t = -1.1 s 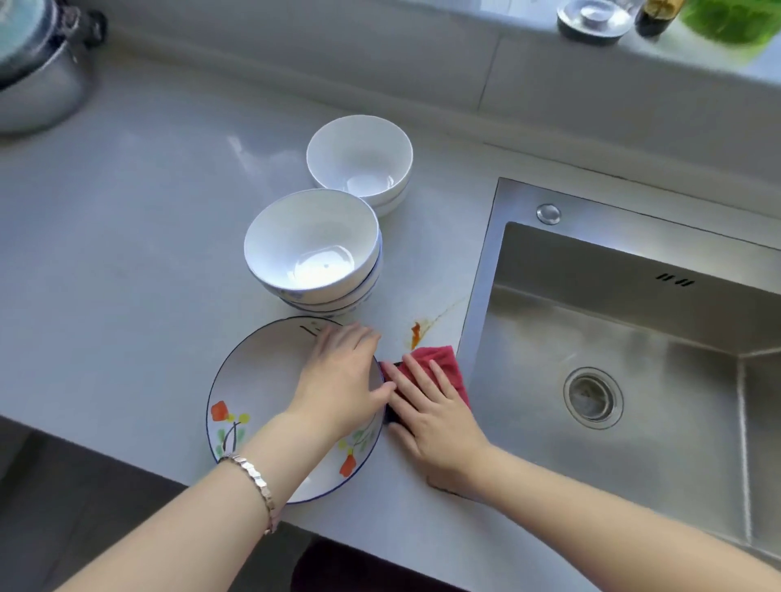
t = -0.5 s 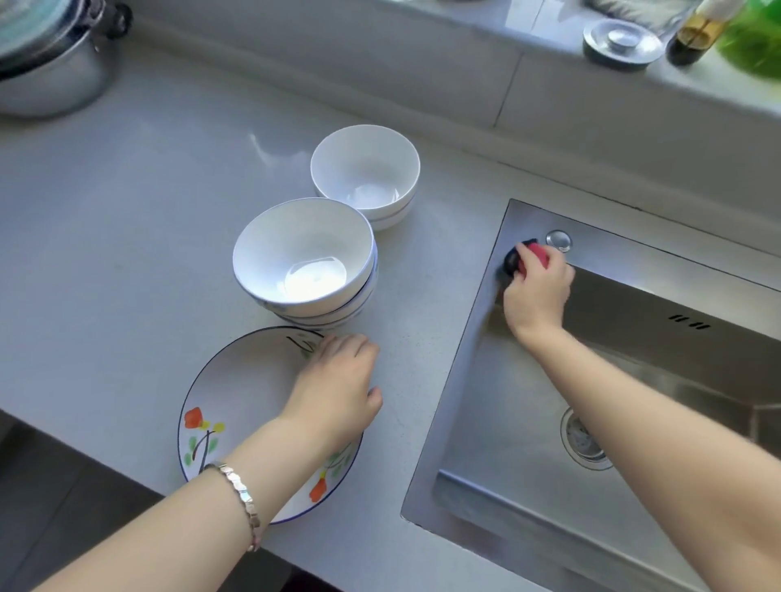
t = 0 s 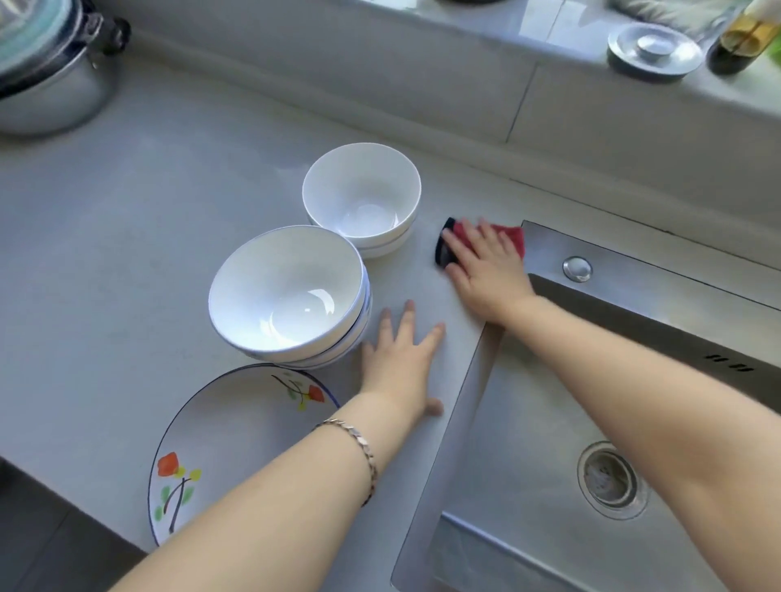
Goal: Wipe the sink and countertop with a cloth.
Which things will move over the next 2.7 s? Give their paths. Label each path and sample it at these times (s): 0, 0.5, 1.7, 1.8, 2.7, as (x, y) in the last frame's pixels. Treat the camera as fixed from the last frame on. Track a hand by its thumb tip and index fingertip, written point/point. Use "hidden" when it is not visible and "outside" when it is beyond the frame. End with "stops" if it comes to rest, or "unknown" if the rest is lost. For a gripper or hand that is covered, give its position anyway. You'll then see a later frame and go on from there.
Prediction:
red and black cloth: (480, 243) (479, 200) outside outside outside
left hand: (440, 399)/(437, 314) (433, 400)/(442, 309) (484, 444)/(491, 431) (546, 434)/(551, 424) outside
right hand: (451, 260)/(448, 225) (452, 217)/(450, 183) outside/(700, 575) outside outside

